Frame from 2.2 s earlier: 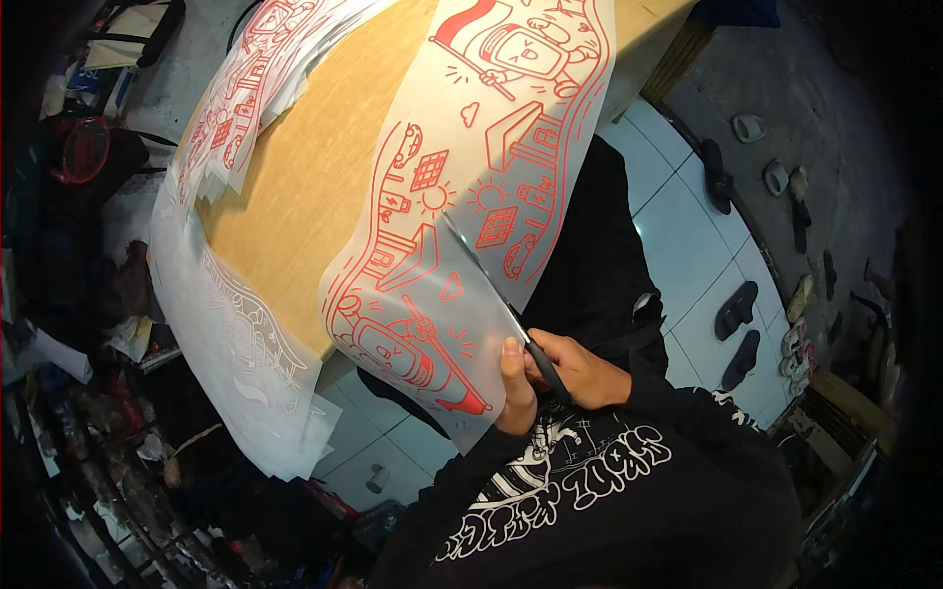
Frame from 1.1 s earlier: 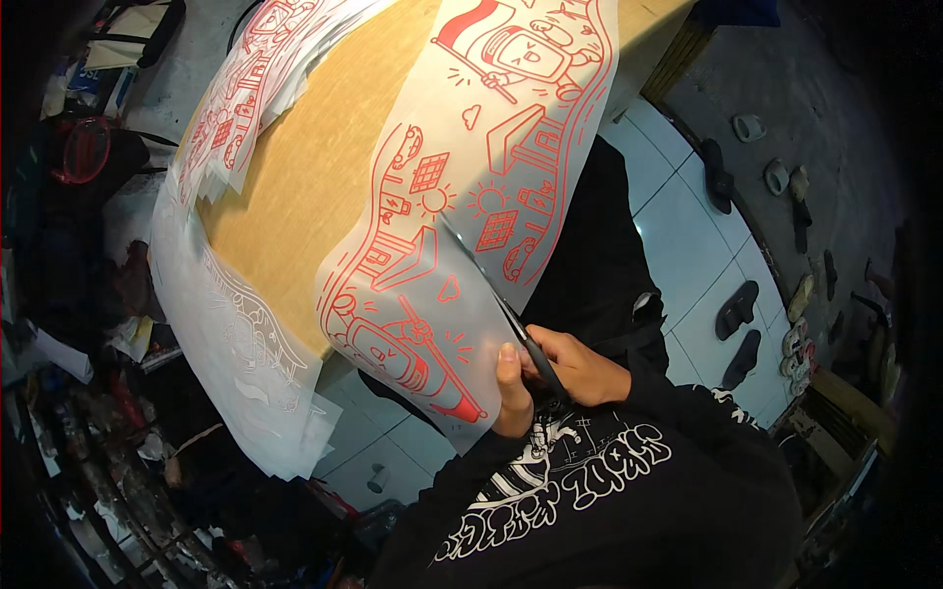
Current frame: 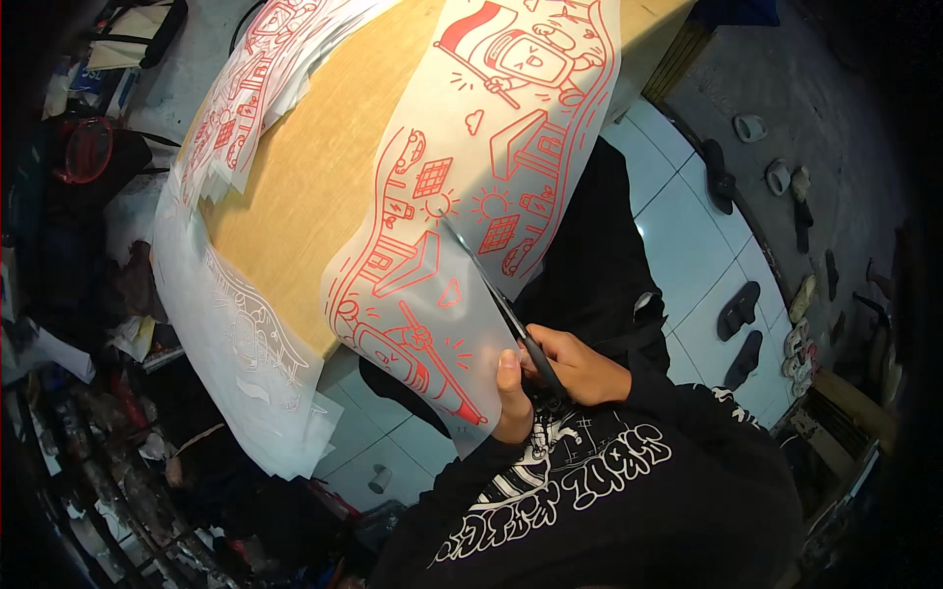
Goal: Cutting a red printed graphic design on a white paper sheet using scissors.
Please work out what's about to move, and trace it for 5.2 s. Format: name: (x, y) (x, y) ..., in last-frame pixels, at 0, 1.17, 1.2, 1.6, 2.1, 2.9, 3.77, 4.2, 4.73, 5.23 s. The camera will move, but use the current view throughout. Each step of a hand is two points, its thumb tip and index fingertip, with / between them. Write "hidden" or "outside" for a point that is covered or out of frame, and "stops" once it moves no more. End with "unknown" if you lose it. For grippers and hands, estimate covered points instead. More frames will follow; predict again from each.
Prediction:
black-handled scissors: (516, 322) (518, 302) (518, 299) (530, 289) (527, 285) (513, 285) (499, 297) (496, 302) stops
red-printed paper sheet half: (411, 318) (427, 318) (425, 314) (445, 296) (456, 295) (443, 299) (421, 313) (416, 320) stops
red-printed paper sheet half: (526, 112) (529, 109) (530, 108) (494, 88) (406, 106) (400, 112) (395, 121) stops
left hand: (505, 355)/(533, 355) (400, 214)/(336, 173) (408, 214)/(346, 168) (429, 238)/(364, 171) (440, 279)/(421, 240) (432, 290)/(394, 241) (404, 310)/(379, 263) (400, 312)/(374, 267) (403, 317)/(374, 274) (400, 319)/(377, 277)
right hand: (519, 357)/(522, 364) (527, 328)/(540, 348) (529, 326)/(542, 348) (536, 321)/(550, 338) (528, 332)/(535, 335) (523, 343)/(535, 333) (521, 364)/(523, 347) (513, 370)/(524, 359) (511, 378)/(521, 362) (506, 377)/(519, 362)

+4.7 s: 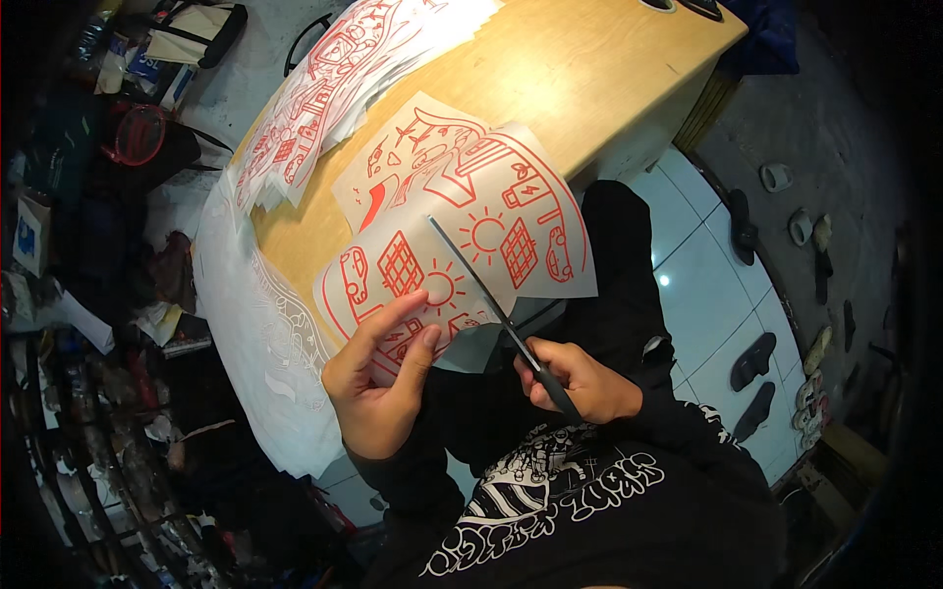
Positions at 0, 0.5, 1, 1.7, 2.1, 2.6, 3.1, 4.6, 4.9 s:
red-printed paper sheet half: (446, 340) (446, 342) (448, 344) (448, 347) (448, 349) (448, 353) (446, 362) (447, 388) (450, 390)
red-printed paper sheet half: (446, 172) (448, 172) (451, 171) (452, 175) (456, 175) (455, 175) (456, 179) (472, 196) (476, 197)
left hand: (437, 333)/(416, 295) (433, 335)/(418, 297) (435, 334)/(420, 299) (436, 342)/(421, 304) (435, 344)/(423, 308) (437, 353)/(423, 316) (433, 360)/(423, 323) (434, 382)/(431, 345) (437, 385)/(435, 347)

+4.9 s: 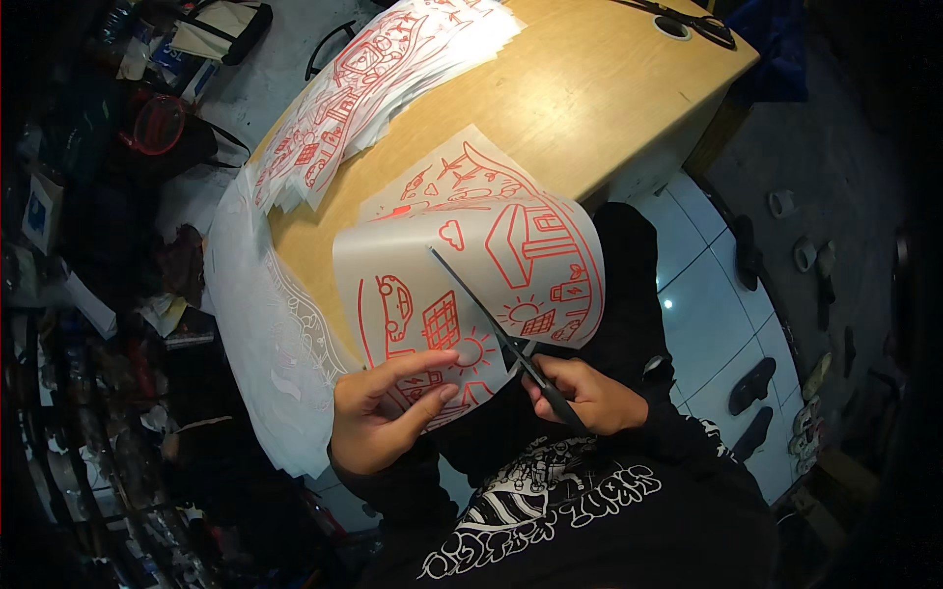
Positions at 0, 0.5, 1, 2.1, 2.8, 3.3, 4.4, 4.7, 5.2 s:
black-handled scissors: (517, 352) (515, 353) (513, 354) (511, 352) (512, 356) (512, 358) (506, 348) (496, 349) (485, 352)
red-printed paper sheet half: (461, 398) (460, 401) (459, 406) (456, 408) (457, 415) (457, 421) (453, 420) (445, 422) (436, 428)
red-printed paper sheet half: (497, 214) (495, 215) (494, 220) (493, 225) (500, 233) (501, 240) (495, 238) (484, 239) (469, 248)
left hand: (449, 392)/(450, 355) (448, 391)/(450, 356) (446, 395)/(451, 363) (439, 404)/(446, 369) (438, 413)/(446, 379) (437, 419)/(447, 388) (434, 415)/(451, 387) (425, 418)/(439, 393) (420, 425)/(431, 400)
right hand: (531, 414)/(535, 399) (528, 409)/(533, 402) (528, 410)/(536, 400) (523, 407)/(533, 401) (527, 413)/(539, 401) (528, 413)/(536, 402) (519, 397)/(530, 397) (508, 395)/(521, 396) (497, 394)/(511, 396)

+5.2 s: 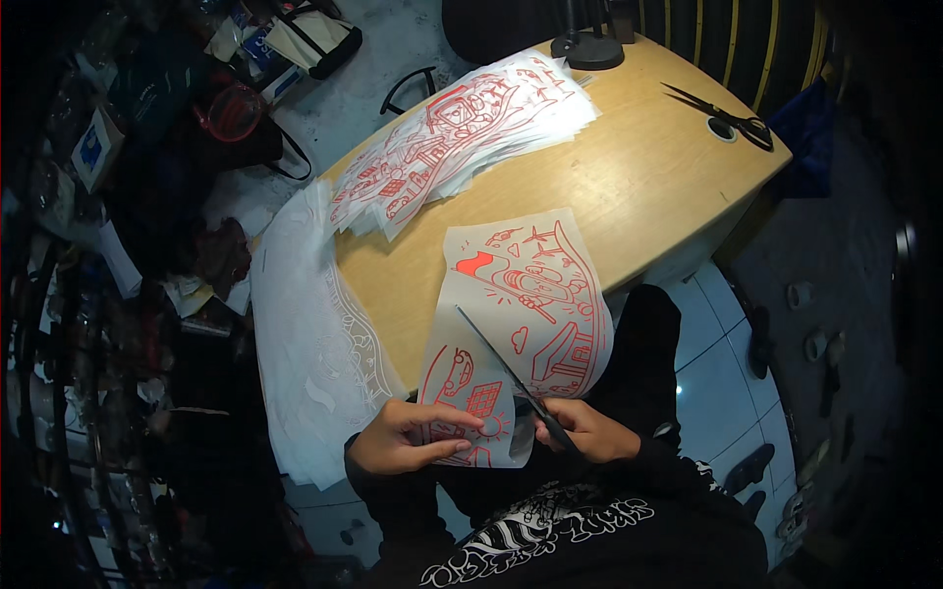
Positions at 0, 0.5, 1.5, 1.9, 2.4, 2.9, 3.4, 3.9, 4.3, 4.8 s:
black-handled scissors: (528, 395) (518, 393) (510, 387) (510, 386) (505, 386) (501, 385) (494, 382) (470, 353) (473, 300) (570, 202)
red-printed paper sheet half: (477, 452) (464, 453) (448, 452) (446, 452) (441, 456) (437, 458) (432, 458) (428, 445) (389, 411) (346, 284)
red-printed paper sheet half: (538, 302) (525, 307) (507, 308) (507, 306) (503, 307) (499, 306) (484, 310) (484, 310) (484, 310) (508, 301)
left hand: (462, 447)/(478, 427) (453, 444)/(470, 425) (444, 447)/(463, 427) (444, 448)/(461, 429) (442, 453)/(457, 433) (438, 452)/(454, 435) (435, 450)/(451, 429) (428, 430)/(441, 408) (362, 388)/(355, 367) (284, 259)/(252, 235)
right hand: (533, 432)/(541, 438) (522, 428)/(530, 432) (515, 417)/(524, 424) (514, 419)/(524, 420) (510, 416)/(521, 419) (506, 414)/(517, 420) (499, 408)/(511, 416) (477, 378)/(489, 391) (475, 331)/(486, 354) (564, 220)/(558, 246)

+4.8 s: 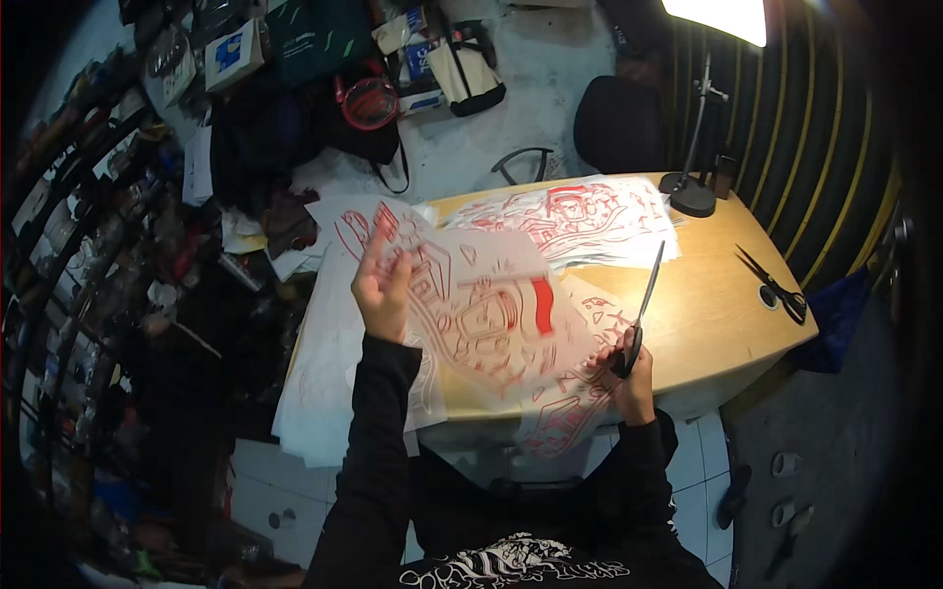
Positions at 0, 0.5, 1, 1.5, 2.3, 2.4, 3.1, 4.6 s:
black-handled scissors: (639, 318) (643, 315) (643, 314) (639, 315) (640, 318) (640, 318) (650, 314) (707, 293)
red-printed paper sheet half: (464, 305) (547, 218) (557, 217) (552, 218) (559, 220) (559, 220) (559, 220) hidden
red-printed paper sheet half: (582, 368) (577, 364) (583, 361) (577, 357) (578, 361) (577, 362) (569, 367) (570, 214)
left hand: (415, 260)/(394, 226) (503, 219)/(462, 207) (525, 218)/(473, 208) (500, 239)/(433, 235) (528, 436)/(515, 423) (528, 434)/(518, 424) (527, 382)/(523, 358) (521, 209)/(519, 199)
right hand: (630, 330)/(617, 348) (636, 325)/(620, 343) (633, 327)/(614, 341) (629, 329)/(613, 344) (632, 328)/(614, 349) (632, 329)/(613, 349) (642, 330)/(629, 346) (696, 296)/(685, 316)

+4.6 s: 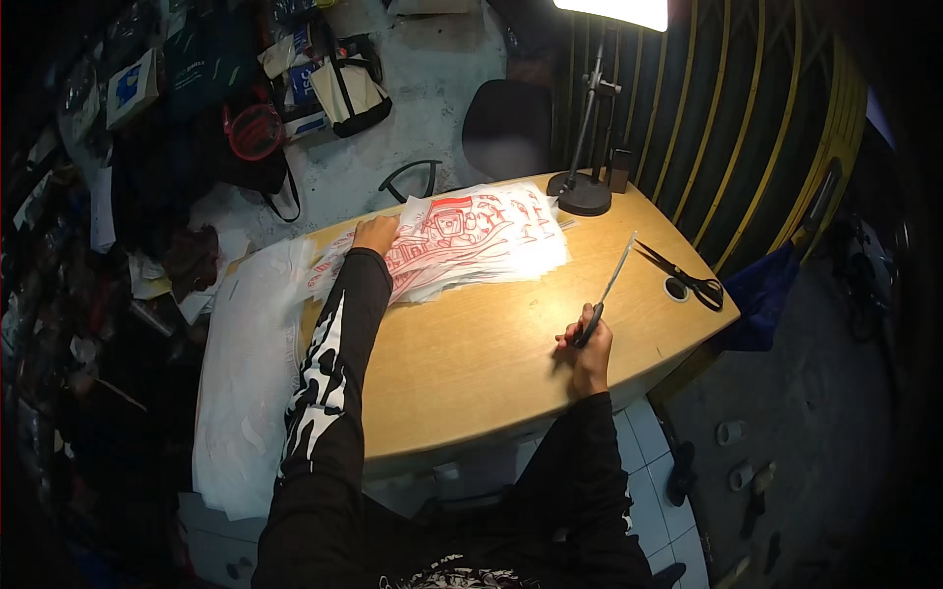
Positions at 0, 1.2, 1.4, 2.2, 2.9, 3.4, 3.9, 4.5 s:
red-printed paper sheet half: (445, 236) (437, 238) (436, 236) (435, 238) (426, 242) stops
left hand: (399, 235)/(396, 224) (392, 239)/(394, 226) (388, 238)/(392, 223) (425, 223)/(409, 195) (398, 301)/(366, 264) (354, 345)/(331, 320) (372, 388)/(354, 359) (303, 383)/(257, 365)

